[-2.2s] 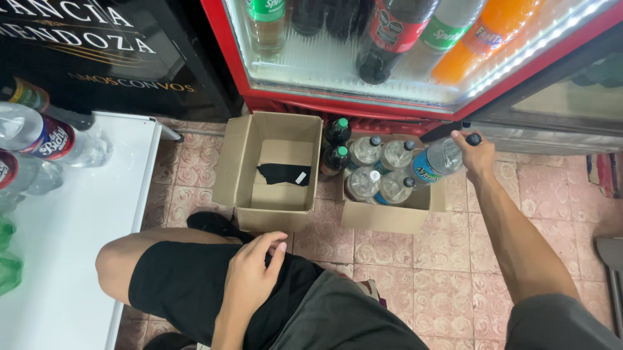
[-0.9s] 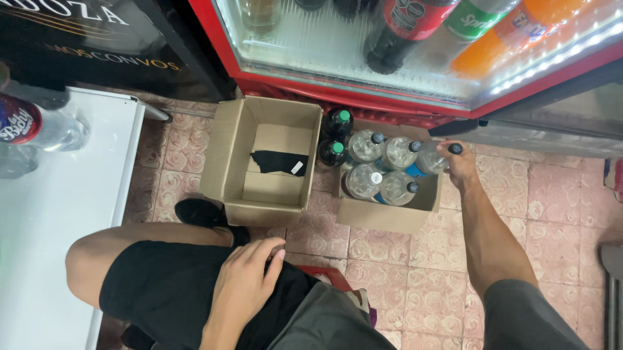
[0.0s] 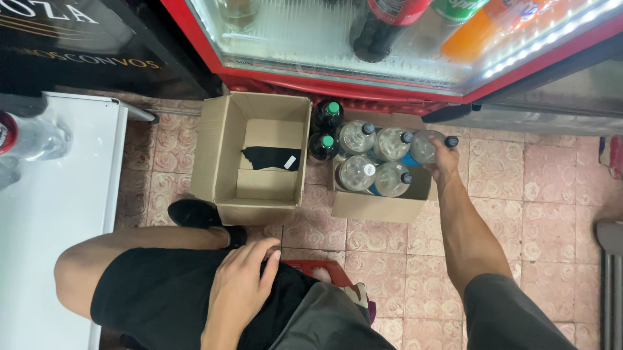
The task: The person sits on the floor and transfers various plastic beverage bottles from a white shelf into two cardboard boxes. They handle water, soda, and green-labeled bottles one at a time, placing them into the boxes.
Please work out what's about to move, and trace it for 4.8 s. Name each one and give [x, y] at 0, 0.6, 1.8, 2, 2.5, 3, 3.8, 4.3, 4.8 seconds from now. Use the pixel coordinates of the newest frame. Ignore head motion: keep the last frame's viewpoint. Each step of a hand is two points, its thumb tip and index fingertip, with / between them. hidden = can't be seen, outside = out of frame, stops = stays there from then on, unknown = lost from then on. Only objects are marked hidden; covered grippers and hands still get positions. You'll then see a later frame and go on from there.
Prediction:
left hand: [277, 261]/[277, 249] [276, 257]/[277, 245] [273, 264]/[277, 252] [269, 264]/[272, 252] [206, 298]/[216, 287] outside outside outside outside
right hand: [430, 140]/[438, 141] [430, 145]/[443, 145] [392, 173]/[411, 179] [381, 174]/[397, 172] [281, 225]/[281, 222] [94, 286]/[99, 285] [69, 289]/[98, 274] [40, 303]/[69, 295] [47, 312]/[86, 296]

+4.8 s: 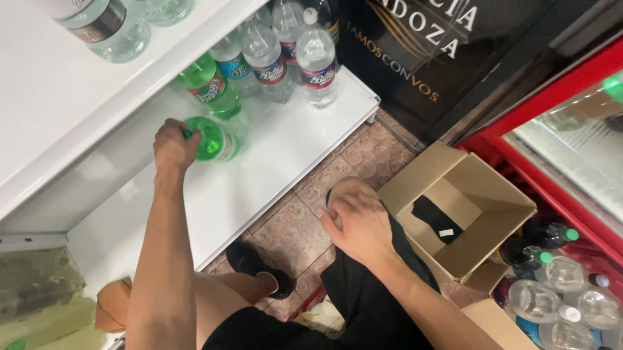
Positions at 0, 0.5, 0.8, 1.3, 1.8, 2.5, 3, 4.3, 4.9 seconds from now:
green plastic soda bottle: [210, 140] [227, 179] [233, 176] [314, 161] [513, 307] outside outside outside [473, 150]
left hand: [200, 133]/[186, 132] [206, 158]/[190, 160] [220, 150]/[205, 155] [314, 142]/[300, 134] [576, 308]/[583, 238] outside [422, 315]/[429, 305] [386, 275]/[385, 271] [363, 264]/[370, 269]
right hand: [319, 217]/[339, 226] [316, 227]/[334, 234] [305, 235]/[319, 241] [319, 231]/[346, 199] [506, 299]/[551, 266] outside outside outside [514, 129]/[551, 147]

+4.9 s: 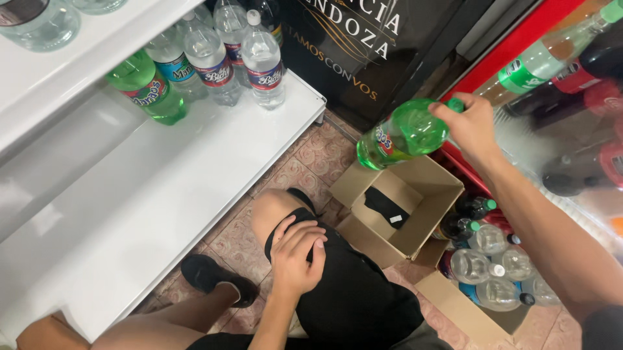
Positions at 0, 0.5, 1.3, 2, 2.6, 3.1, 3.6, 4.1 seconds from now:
green plastic soda bottle: [404, 134] [364, 142] stops
green plastic soda bottle: [147, 88] [147, 88] [147, 88] [147, 88] [147, 88] [147, 88] [159, 96] [157, 99]
left hand: [318, 242]/[326, 247] [307, 238]/[319, 238] [306, 232]/[319, 233] [308, 241]/[319, 243] [303, 237]/[304, 224] [217, 179]/[218, 176] [134, 50]/[121, 32] [136, 47]/[121, 29]
right hand: [432, 113]/[459, 126] [377, 125]/[390, 125] [373, 136]/[388, 135] [360, 180]/[370, 193] [307, 211]/[307, 191] [299, 194]/[304, 174] [297, 188]/[301, 177] [294, 189]/[297, 180]

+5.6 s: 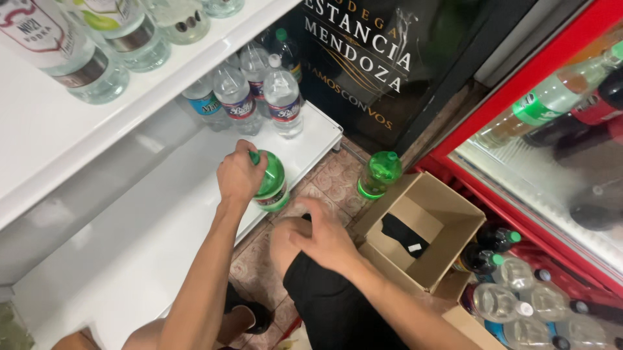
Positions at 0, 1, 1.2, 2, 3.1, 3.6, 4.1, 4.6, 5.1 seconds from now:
green plastic soda bottle: [270, 182] [364, 198] [366, 196] [360, 202] stops
left hand: [265, 165]/[253, 162] [342, 242]/[336, 241] [334, 237]/[331, 245] [317, 233]/[312, 247] [315, 229]/[313, 240] [323, 223]/[319, 240] [328, 228]/[321, 243] stops
right hand: [287, 241]/[296, 204] [361, 191]/[380, 177] [360, 190]/[380, 176] [356, 198]/[377, 188] [354, 196]/[381, 188] [391, 245]/[401, 232] [416, 278]/[425, 273] [421, 292]/[424, 268] [426, 290]/[431, 270]

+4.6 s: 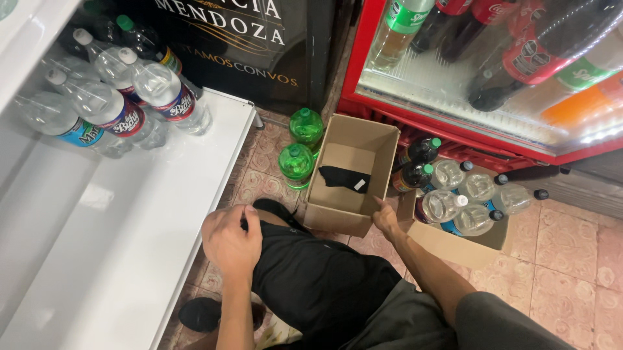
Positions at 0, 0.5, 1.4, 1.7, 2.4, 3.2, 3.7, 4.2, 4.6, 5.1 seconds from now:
open cardboard box with a black sock inside: [351, 174] [354, 173] [360, 175] [360, 175] [361, 170] stops
clear bottle with purple-red label and white cap: [169, 96] [169, 96] [169, 96] [169, 96] [169, 96] [169, 96] [169, 96] [175, 103] [207, 118] [335, 169]
left hand: [248, 208]/[250, 223] [250, 208]/[253, 222] [250, 207]/[251, 222] [253, 203]/[252, 220] [246, 198]/[246, 216] [272, 194]/[270, 210] [236, 198]/[239, 211] [237, 190]/[238, 208] [235, 194]/[239, 207] [242, 213]/[244, 226]
right hand: [375, 223]/[371, 201] [378, 220]/[378, 201] [378, 208]/[386, 196] [340, 196]/[326, 184] [323, 189]/[318, 183] [297, 167]/[290, 166] [145, 78]/[146, 59] [135, 75]/[134, 63] [176, 91]/[182, 84] [324, 134]/[338, 125]

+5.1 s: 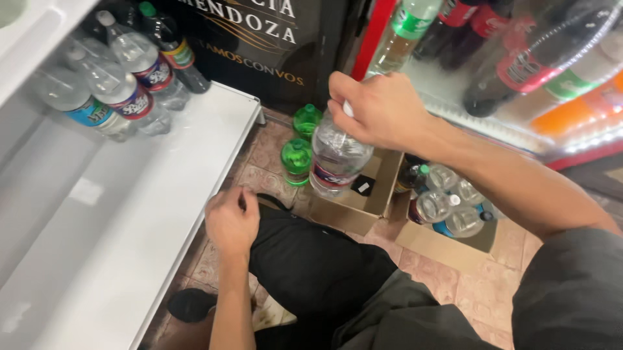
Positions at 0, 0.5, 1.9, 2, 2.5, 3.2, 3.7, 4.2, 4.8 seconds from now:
clear bottle with purple-red label and white cap: [338, 156] [397, 221] [372, 233] [371, 234] [370, 235] [368, 232] [362, 228] [361, 228] [375, 220]
left hand: [246, 194]/[247, 207] [251, 197]/[251, 208] [247, 199]/[249, 211] [247, 198]/[249, 212] [248, 198]/[250, 212] [252, 196]/[253, 208] [251, 196]/[254, 208] [255, 194]/[255, 204] [260, 200]/[260, 194]
right hand: [332, 115]/[345, 107] [412, 214]/[420, 208] [379, 245]/[388, 238] [380, 247]/[389, 239] [388, 255]/[382, 241] [380, 251]/[375, 239] [376, 249]/[373, 234] [372, 243]/[373, 231] [282, 213]/[281, 211]

